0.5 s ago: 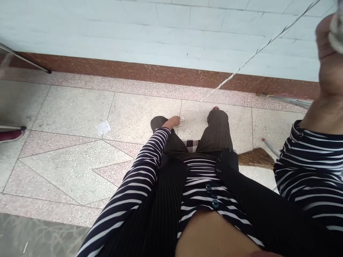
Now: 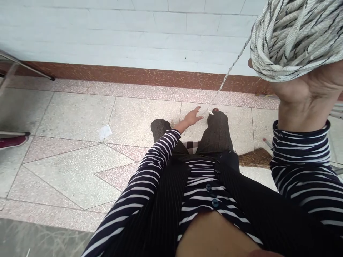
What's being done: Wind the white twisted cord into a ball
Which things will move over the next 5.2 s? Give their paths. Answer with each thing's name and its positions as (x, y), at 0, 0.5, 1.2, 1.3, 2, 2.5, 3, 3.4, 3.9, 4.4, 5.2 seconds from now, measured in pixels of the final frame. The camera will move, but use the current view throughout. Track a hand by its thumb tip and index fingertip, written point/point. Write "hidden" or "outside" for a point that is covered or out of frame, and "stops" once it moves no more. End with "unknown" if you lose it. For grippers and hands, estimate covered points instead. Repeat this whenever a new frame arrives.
ball of white twisted cord: hidden (312, 34) (230, 87) (229, 88) (224, 107) (216, 118) (206, 119) (206, 130) (204, 130) (201, 132) (216, 86)
left hand: (203, 119)/(200, 109) (188, 124)/(190, 124) (209, 88)/(211, 94) (208, 92)/(206, 99) (180, 94)/(184, 96) (166, 68)/(170, 74) (198, 113)/(201, 110) (196, 122)/(199, 124) (196, 124)/(201, 121) (194, 122)/(200, 119) (188, 59)/(187, 69)

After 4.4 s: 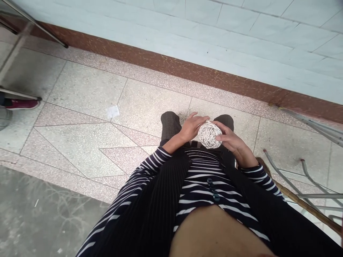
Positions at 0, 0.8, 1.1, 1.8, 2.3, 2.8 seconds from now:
ball of white twisted cord: (210, 135) (240, 100) (256, 93) (258, 94) (245, 96) (223, 89)
left hand: (204, 123)/(210, 121) (215, 61)/(210, 70) (214, 67)/(211, 74) (209, 83)/(209, 90) (204, 117)/(207, 120) (206, 116)/(204, 123)
right hand: (213, 138)/(208, 124) (255, 112)/(242, 82) (273, 105)/(269, 66) (266, 110)/(267, 77) (251, 98)/(248, 85) (213, 99)/(226, 82)

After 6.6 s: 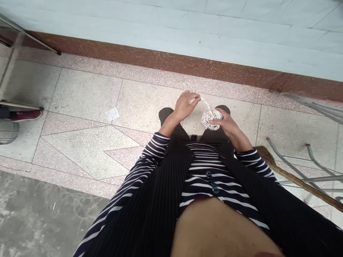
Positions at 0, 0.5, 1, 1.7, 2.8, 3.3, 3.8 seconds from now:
ball of white twisted cord: (212, 119) (221, 110) (248, 88) (224, 128) (220, 115) (233, 95) (213, 131)
left hand: (200, 99)/(200, 102) (204, 96)/(197, 110) (195, 112)/(190, 118) (186, 50)/(188, 55) (194, 96)/(193, 101) (194, 117)/(187, 121) (195, 93)/(191, 95)
right hand: (208, 122)/(211, 111) (213, 114)/(220, 102) (236, 98)/(252, 79) (224, 139)/(216, 116) (217, 119)/(217, 108) (225, 103)/(233, 87) (212, 138)/(204, 125)

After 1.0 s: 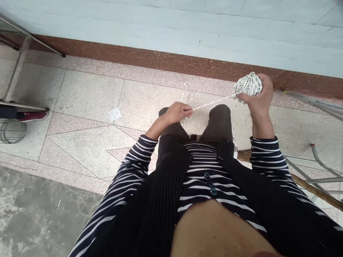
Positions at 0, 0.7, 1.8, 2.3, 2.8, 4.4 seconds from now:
ball of white twisted cord: (248, 87) (222, 127) (219, 115) (233, 94) (212, 131) (210, 126)
left hand: (194, 112)/(189, 118) (186, 49)/(188, 54) (193, 96)/(192, 101) (193, 117)/(186, 120) (195, 93)/(191, 95) (201, 99)/(200, 102)
right hand: (236, 97)/(252, 78) (222, 139)/(214, 116) (216, 118)/(216, 107) (225, 102)/(233, 86) (211, 137)/(203, 125) (210, 132)/(205, 115)

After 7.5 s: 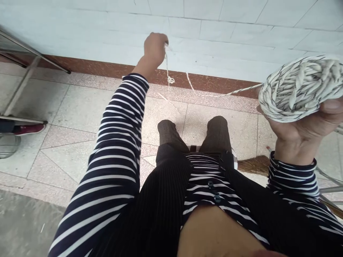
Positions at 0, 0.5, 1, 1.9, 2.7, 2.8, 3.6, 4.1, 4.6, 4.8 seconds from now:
ball of white twisted cord: (300, 89) (292, 80) (250, 77) (228, 106) (257, 95) (254, 99) (236, 87) (230, 93) (252, 92) (245, 101)
left hand: (173, 43)/(174, 44) (191, 100)/(196, 101) (207, 113)/(206, 118) (169, 85)/(164, 92) (168, 79)/(173, 78) (178, 69)/(182, 67) (203, 111)/(207, 109) (196, 108)/(196, 113) (184, 111)/(184, 115) (176, 96)/(175, 99)
right hand: (318, 94)/outside (309, 81)/outside (258, 82)/(269, 51) (235, 111)/(231, 89) (263, 106)/(274, 69) (263, 107)/(272, 71) (245, 93)/(248, 63) (237, 94)/(238, 74) (260, 100)/(268, 65) (255, 106)/(261, 74)

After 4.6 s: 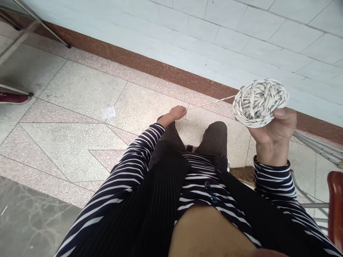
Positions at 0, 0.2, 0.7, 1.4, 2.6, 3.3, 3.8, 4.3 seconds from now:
ball of white twisted cord: (260, 103) (252, 110) (293, 102) (272, 90) (239, 103) (239, 112) (236, 110) (234, 105)
left hand: (186, 111)/(185, 115) (181, 94)/(179, 98) (209, 112)/(215, 116) (207, 109)/(207, 111) (212, 103)/(210, 108) (213, 106)/(211, 112) (217, 108)/(211, 121) (213, 108)/(208, 117)
right hand: (267, 111)/(279, 80) (261, 116)/(270, 88) (299, 119)/(332, 79) (274, 103)/(296, 63) (246, 108)/(245, 87) (246, 118)/(248, 87) (243, 116)/(245, 88) (235, 112)/(242, 91)

